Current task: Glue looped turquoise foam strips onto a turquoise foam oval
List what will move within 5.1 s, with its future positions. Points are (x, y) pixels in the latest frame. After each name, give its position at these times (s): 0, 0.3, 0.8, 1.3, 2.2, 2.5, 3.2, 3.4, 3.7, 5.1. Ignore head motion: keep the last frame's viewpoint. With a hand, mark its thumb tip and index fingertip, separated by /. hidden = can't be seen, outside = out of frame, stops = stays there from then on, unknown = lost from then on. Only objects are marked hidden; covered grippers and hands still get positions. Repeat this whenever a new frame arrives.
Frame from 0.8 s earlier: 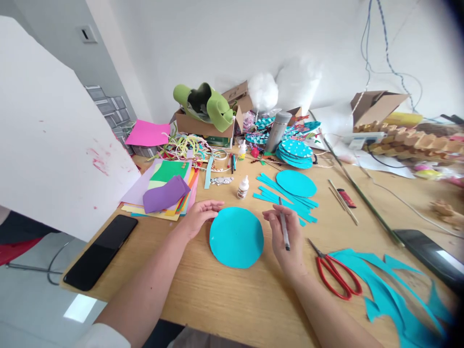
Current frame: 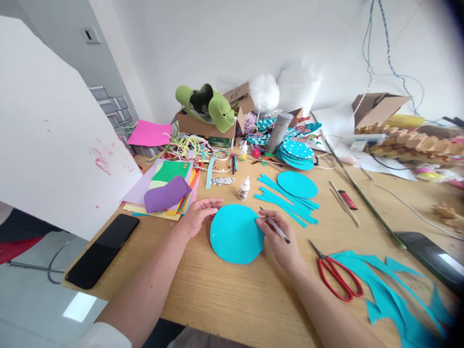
gray pen: (276, 227) (280, 226) (285, 214) (266, 196) (245, 177) stops
white glue bottle: (244, 189) (244, 189) (244, 189) (244, 189) (257, 181) (270, 203) (268, 207) (269, 207) (270, 205) (266, 214)
left hand: (221, 210)/(223, 202) (216, 199)/(223, 201) (223, 211)/(225, 211) (216, 205)/(219, 210) (220, 207)/(220, 204) (227, 253)/(233, 209) (228, 256)/(237, 208) (231, 253)/(237, 208) (235, 248)/(236, 216) (228, 251)/(239, 239)
right hand: (258, 219)/(260, 215) (262, 216)/(264, 214) (279, 204)/(280, 199) (256, 179)/(258, 179) (250, 178)/(249, 182) (272, 197)/(271, 196) (270, 209)/(272, 201) (272, 207)/(272, 201) (271, 206)/(273, 203) (257, 211)/(265, 213)

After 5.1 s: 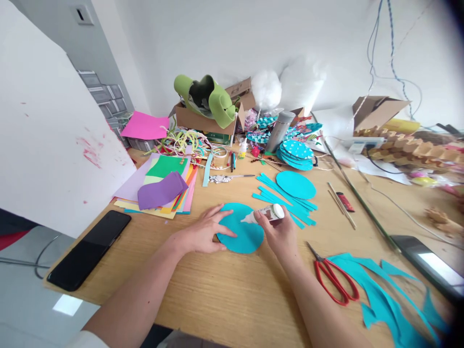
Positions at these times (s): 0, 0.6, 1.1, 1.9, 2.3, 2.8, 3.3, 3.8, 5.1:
white glue bottle: (265, 215) (287, 200) (304, 198) (300, 226) (339, 222) (341, 228) stops
left hand: (224, 251)/(236, 239) (240, 249)/(240, 223) (239, 250)/(255, 245) (240, 254)/(246, 245) (240, 253)/(246, 245) (241, 256)/(247, 245) (241, 255)/(246, 246) (240, 255)/(245, 246) (222, 203)/(224, 204)
right hand: (256, 211)/(264, 214) (288, 202)/(293, 204) (298, 201)/(300, 194) (290, 234)/(293, 219) (323, 221)/(333, 216) (332, 197)/(344, 196) (273, 210)/(276, 202) (270, 204)/(271, 203) (209, 195)/(225, 194)

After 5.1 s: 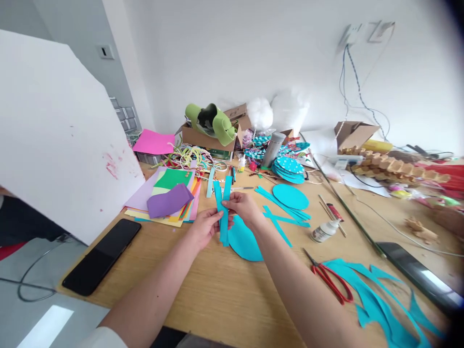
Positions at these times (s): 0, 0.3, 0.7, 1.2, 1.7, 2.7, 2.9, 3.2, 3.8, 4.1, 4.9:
turquoise foam strip: (226, 205) (236, 199) (254, 213) (252, 214) (253, 216) (254, 214) stops
turquoise foam strip: (220, 205) (219, 213) (221, 215) (222, 215) (224, 216) (232, 216) (236, 217) (235, 218) (236, 214) (238, 219) (241, 215)
turquoise foam strip: (220, 209) (219, 215) (220, 216) (221, 217) (220, 218) (225, 224) (228, 225) (221, 219) (219, 217) (220, 216) (259, 198)
left hand: (228, 210)/(229, 212) (224, 213)/(226, 209) (223, 214)/(226, 211) (224, 214)/(226, 212) (227, 214)/(225, 215) (234, 220)/(230, 221) (238, 224)/(235, 223) (228, 214)/(226, 218) (226, 215)/(224, 217) (229, 214)/(224, 217) (238, 227)/(237, 220)
right hand: (217, 203)/(231, 203) (229, 195)/(235, 198) (249, 206)/(256, 207) (250, 208)/(253, 208) (262, 223)/(263, 222) (251, 226)/(252, 224) (240, 218)/(242, 225) (236, 209)/(241, 216) (235, 210)/(240, 212) (230, 210)/(236, 215) (259, 207)/(264, 213)

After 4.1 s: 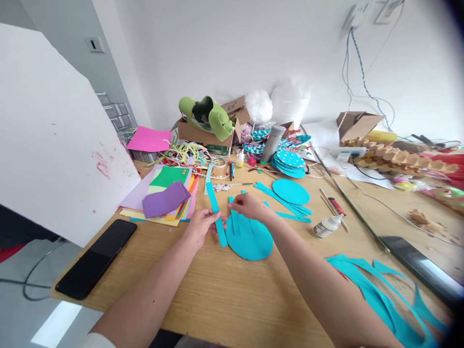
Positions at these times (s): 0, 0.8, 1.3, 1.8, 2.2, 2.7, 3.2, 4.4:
turquoise foam strip: (217, 215) (256, 194) (263, 209) (263, 209) (260, 211) (257, 210) (255, 206) (254, 204)
left hand: (225, 212)/(221, 215) (235, 225)/(234, 218) (241, 251)/(237, 221) (239, 257)/(235, 221) (229, 255)/(232, 220) (230, 247)/(233, 225) stops
right hand: (227, 208)/(234, 212) (257, 204)/(262, 210) (263, 211)/(267, 214) (263, 212)/(267, 215) (259, 214)/(264, 217) (255, 210)/(256, 209) (245, 225)/(245, 214) (243, 226)/(242, 213)

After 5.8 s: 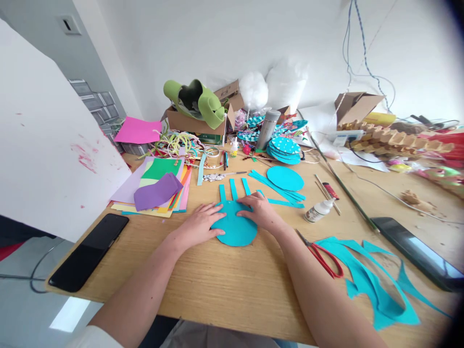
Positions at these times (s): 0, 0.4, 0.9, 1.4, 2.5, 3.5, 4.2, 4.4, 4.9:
turquoise foam strip: (260, 191) (260, 191) (260, 191) (260, 191) (260, 191) (260, 191) (260, 191) (260, 191) (265, 201)
right hand: (237, 215)/(236, 202) (237, 214)/(236, 202) (237, 214)/(236, 202) (237, 215)/(236, 202) (237, 215)/(236, 202) (237, 215)/(236, 202) (237, 211)/(236, 202) (237, 211)/(236, 201) (252, 195)/(249, 194)

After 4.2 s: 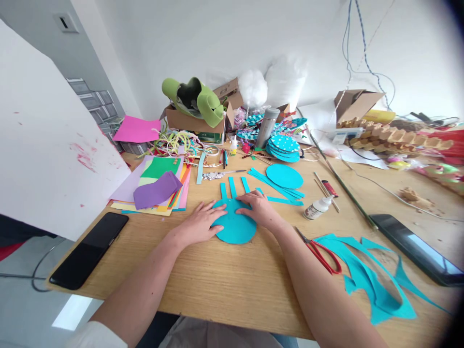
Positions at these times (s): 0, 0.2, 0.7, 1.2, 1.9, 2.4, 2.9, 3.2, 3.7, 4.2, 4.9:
turquoise foam strip: (259, 189) (259, 189) (264, 199) (269, 207) (268, 204) (270, 206) (273, 206) (277, 205) (289, 196) (287, 193) (247, 198)
right hand: (236, 209)/(235, 200) (236, 209)/(235, 199) (251, 193)/(248, 192) (267, 199)/(272, 202) (273, 202)/(274, 203) (271, 204)/(273, 205) (274, 206)/(276, 202) (276, 206)/(276, 206) (286, 192)/(285, 193) (276, 185)/(278, 184) (249, 205)/(249, 201)

